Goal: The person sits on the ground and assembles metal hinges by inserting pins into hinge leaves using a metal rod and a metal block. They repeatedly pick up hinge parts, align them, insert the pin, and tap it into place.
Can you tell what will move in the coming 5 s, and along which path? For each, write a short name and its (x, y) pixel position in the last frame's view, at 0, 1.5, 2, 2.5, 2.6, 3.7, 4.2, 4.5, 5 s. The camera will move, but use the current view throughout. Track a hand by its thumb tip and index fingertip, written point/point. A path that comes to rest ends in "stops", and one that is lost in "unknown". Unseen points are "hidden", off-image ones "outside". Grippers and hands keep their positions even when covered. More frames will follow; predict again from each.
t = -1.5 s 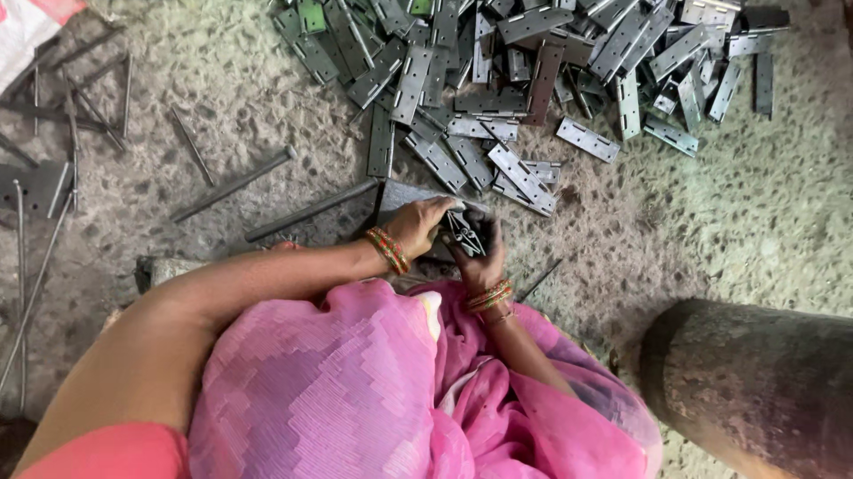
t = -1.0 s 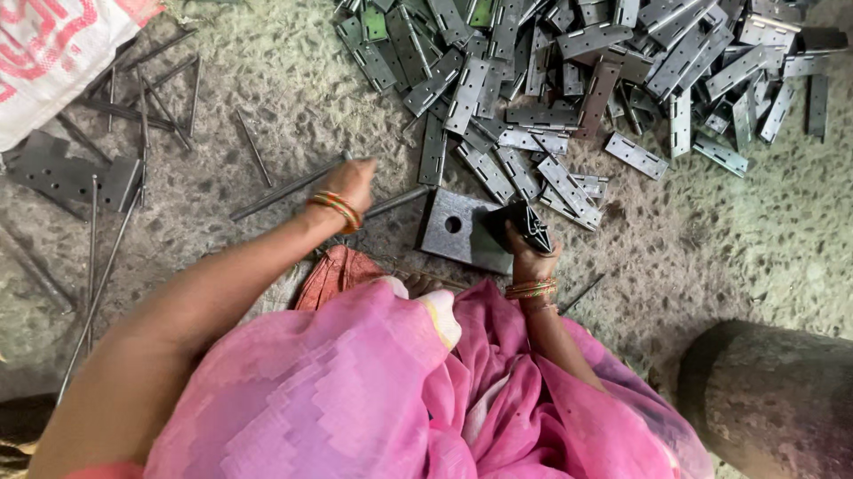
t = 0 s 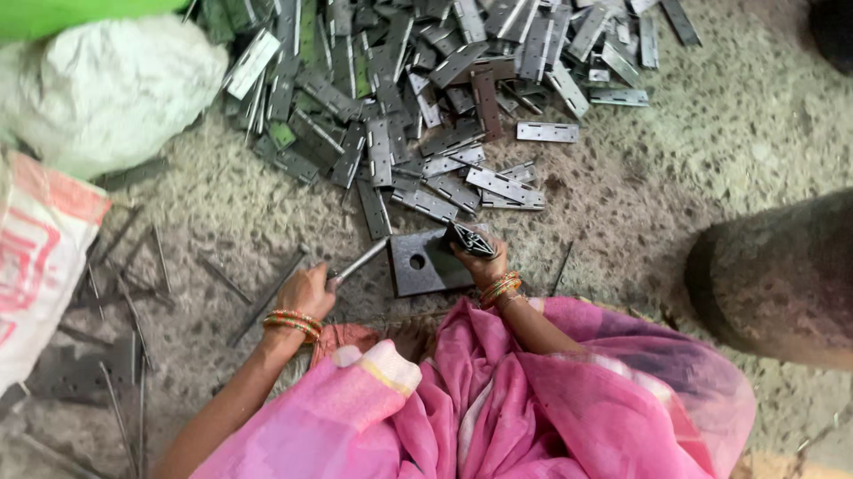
stack of metal hinges: (469, 241) (474, 233) (469, 235) (468, 232) (468, 233) (468, 237) (467, 235) (483, 227) (518, 252)
thick metal rod: (349, 269) (458, 231) (457, 185) (474, 143) (478, 127) (449, 185) (401, 225) (323, 253) (326, 247)
left hand: (332, 275)/(323, 267) (429, 251)/(427, 234) (428, 236)/(422, 197) (428, 220)/(423, 189) (430, 223)/(422, 188) (422, 242)/(415, 223) (385, 254)/(382, 246) (325, 275)/(315, 264) (324, 270)/(313, 257)
right hand: (451, 244)/(456, 226) (451, 241)/(456, 222) (451, 244)/(456, 229) (451, 245)/(455, 225) (451, 245)/(455, 226) (449, 247)/(453, 231) (453, 246)/(458, 230) (478, 229)/(484, 220) (528, 238)/(533, 231)

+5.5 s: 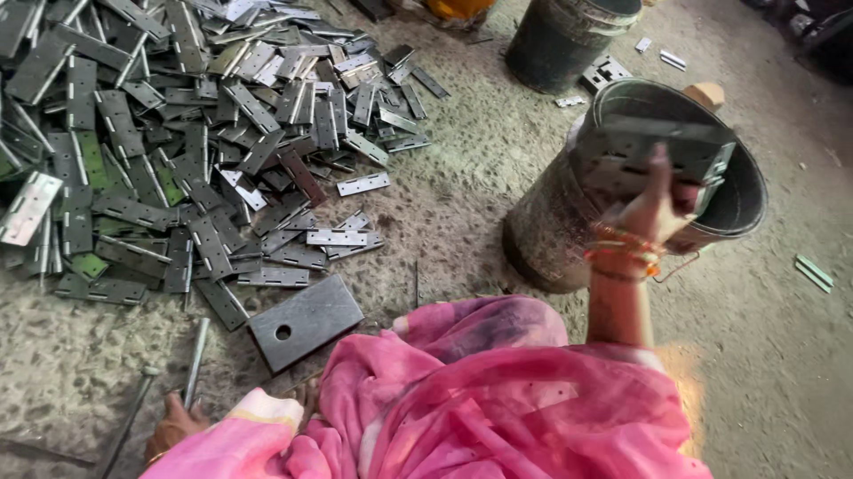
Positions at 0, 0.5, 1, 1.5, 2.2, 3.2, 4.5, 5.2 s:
thick metal rod: (193, 375) (146, 455) (198, 403) (194, 400) hidden (198, 405) stops
dark grey metal hinge: (221, 301) (221, 301) (221, 301) (221, 301) (221, 301) (268, 366) (378, 282) hidden
left hand: (205, 408)/(183, 399) (223, 401)/(206, 389) (205, 437)/(185, 431) (198, 418)/(178, 413) (225, 365)/(177, 371) (270, 390)/(254, 383) (299, 373)/(302, 380) (287, 367)/(289, 371)
right hand: (652, 160)/(669, 152) (477, 225)/(500, 191) (365, 381)/(348, 366) (370, 449)/(350, 455) (341, 351)/(330, 345) (338, 358)/(331, 356) (387, 265)/(385, 266) (394, 257)/(387, 246)

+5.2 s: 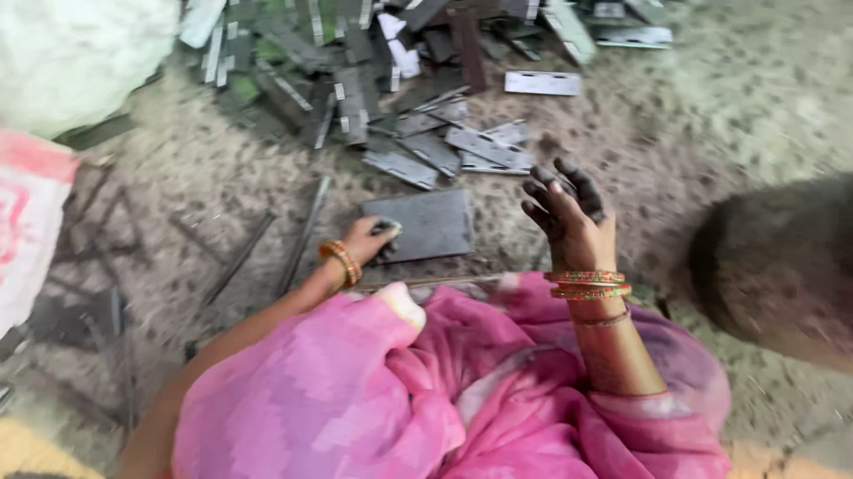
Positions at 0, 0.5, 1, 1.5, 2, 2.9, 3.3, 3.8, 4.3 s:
greenish metal hinge: (380, 140) (380, 140) (380, 140) (367, 142) (362, 165) outside hidden hidden hidden
left hand: (395, 230)/(396, 232) (386, 198)/(399, 180) (398, 162)/(400, 136) (359, 168)/(369, 153) (323, 146)/(323, 135) (351, 190)/(359, 191) (356, 207)/(363, 205) (344, 209)/(342, 199) (369, 186)/(380, 173)
right hand: (563, 192)/(563, 166) (493, 215)/(492, 198) (486, 216)/(483, 200) (484, 218)/(480, 203) (480, 218)/(476, 203) outside (649, 162)/(649, 129) (494, 206)/(489, 191) (488, 210)/(482, 197)

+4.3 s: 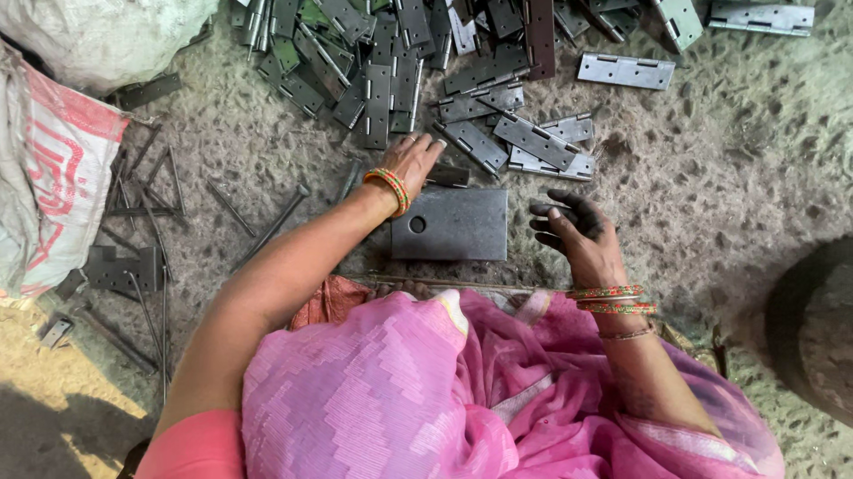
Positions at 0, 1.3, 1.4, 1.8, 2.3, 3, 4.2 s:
steel hinge: (444, 174) (498, 198) (536, 222) (523, 226) (507, 235) (467, 212) (463, 218)
steel hinge: (377, 106) (377, 106) (377, 106) (377, 106) (377, 106) (377, 106) (382, 178)
left hand: (423, 164)/(436, 151) (463, 217)/(476, 192) (485, 230)/(500, 201) (486, 222)/(483, 218) (481, 219)/(489, 218) (370, 130)/(343, 92) (423, 183)/(418, 163)
right hand: (554, 214)/(549, 195) (510, 225)/(508, 214) (524, 213)/(520, 208) (522, 218)/(521, 211) (530, 233)/(526, 225) (506, 225)/(505, 202) (516, 230)/(518, 197)

